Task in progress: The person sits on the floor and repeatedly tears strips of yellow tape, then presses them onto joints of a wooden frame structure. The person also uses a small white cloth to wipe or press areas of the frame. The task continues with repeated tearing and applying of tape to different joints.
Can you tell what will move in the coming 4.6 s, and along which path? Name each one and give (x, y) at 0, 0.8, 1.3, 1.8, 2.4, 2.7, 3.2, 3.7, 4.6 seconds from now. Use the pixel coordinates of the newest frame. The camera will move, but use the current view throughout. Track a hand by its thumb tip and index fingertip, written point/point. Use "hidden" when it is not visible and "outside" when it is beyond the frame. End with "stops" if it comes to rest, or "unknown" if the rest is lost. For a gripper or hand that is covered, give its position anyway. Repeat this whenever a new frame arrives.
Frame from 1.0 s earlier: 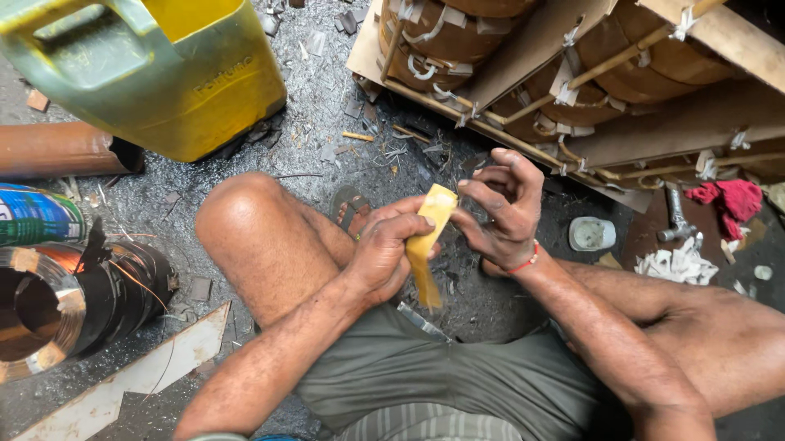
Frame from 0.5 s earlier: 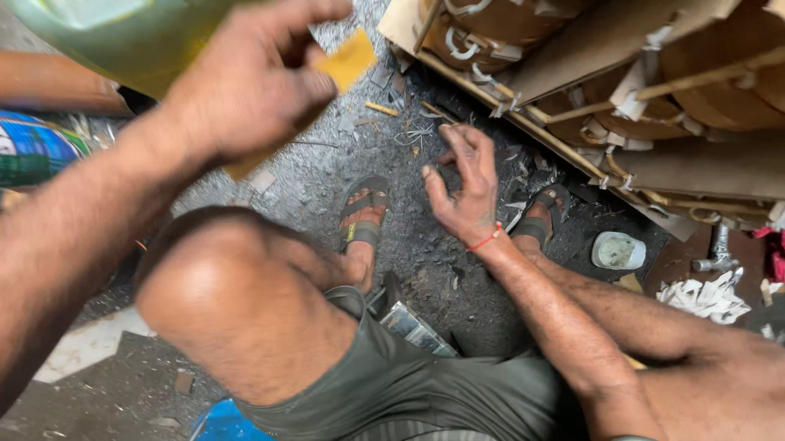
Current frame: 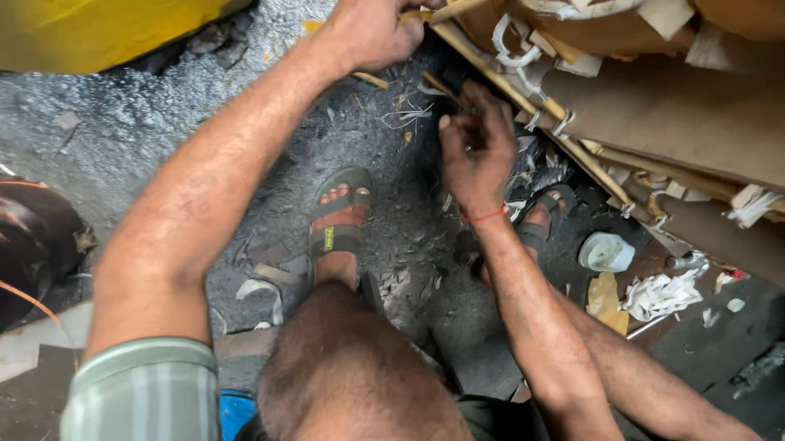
yellow tape strip: (314, 27) hidden hidden (381, 103) (487, 62) (477, 40) (459, 2) (443, 52) (441, 63)
left hand: (420, 26)/(437, 12) (414, 30)/(447, 7) (427, 51)/(450, 30) (430, 47)/(444, 28) (443, 33)/(453, 12) (438, 31)/(443, 6) (438, 33)/(449, 6) (441, 43)/(433, 37) (421, 43)/(438, 29)
right hand: (448, 122)/(467, 87) (438, 48)/(448, 27) (352, 88)/(372, 72) (430, 70)/(396, 59) (503, 102)/(489, 66) (427, 111)/(462, 36) (425, 90)/(442, 18) (433, 86)/(456, 57) (447, 43)/(434, 42)

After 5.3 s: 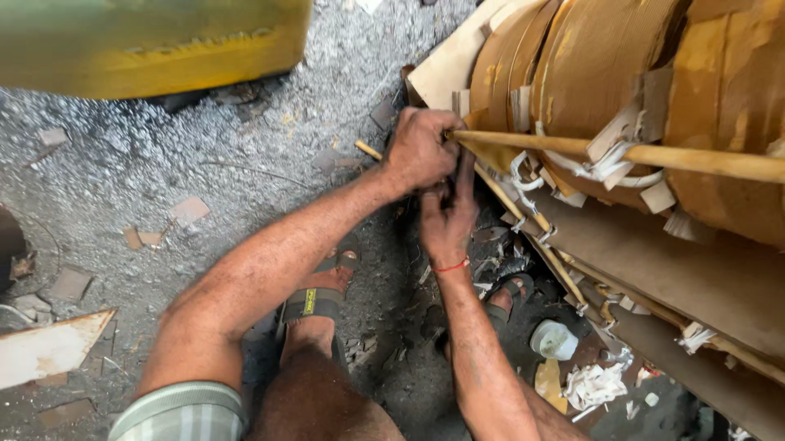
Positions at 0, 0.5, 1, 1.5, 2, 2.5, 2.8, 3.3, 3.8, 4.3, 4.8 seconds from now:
yellow tape strip: (481, 147) (469, 104) (450, 121) (413, 159) (383, 191) (412, 163) (431, 143) hidden hidden hidden hidden
left hand: (452, 139)/(463, 133) (437, 162)/(455, 80) (436, 120)/(442, 102) (371, 147)/(375, 120) (360, 213)/(379, 183) (391, 160)/(388, 145) (419, 157)/(440, 116) (446, 145)/(462, 133) (437, 144)/(438, 125) (430, 133)/(438, 125) (434, 136)/(438, 126)
right hand: (431, 189)/(472, 148) (409, 208)/(464, 127) (405, 178)/(449, 114) (408, 152)/(437, 121) (445, 160)/(479, 131) (454, 152)/(459, 146) (457, 155)/(458, 152) (487, 284)/(508, 272) (532, 344)/(546, 353) (523, 339)/(539, 351) (526, 340)/(546, 353)

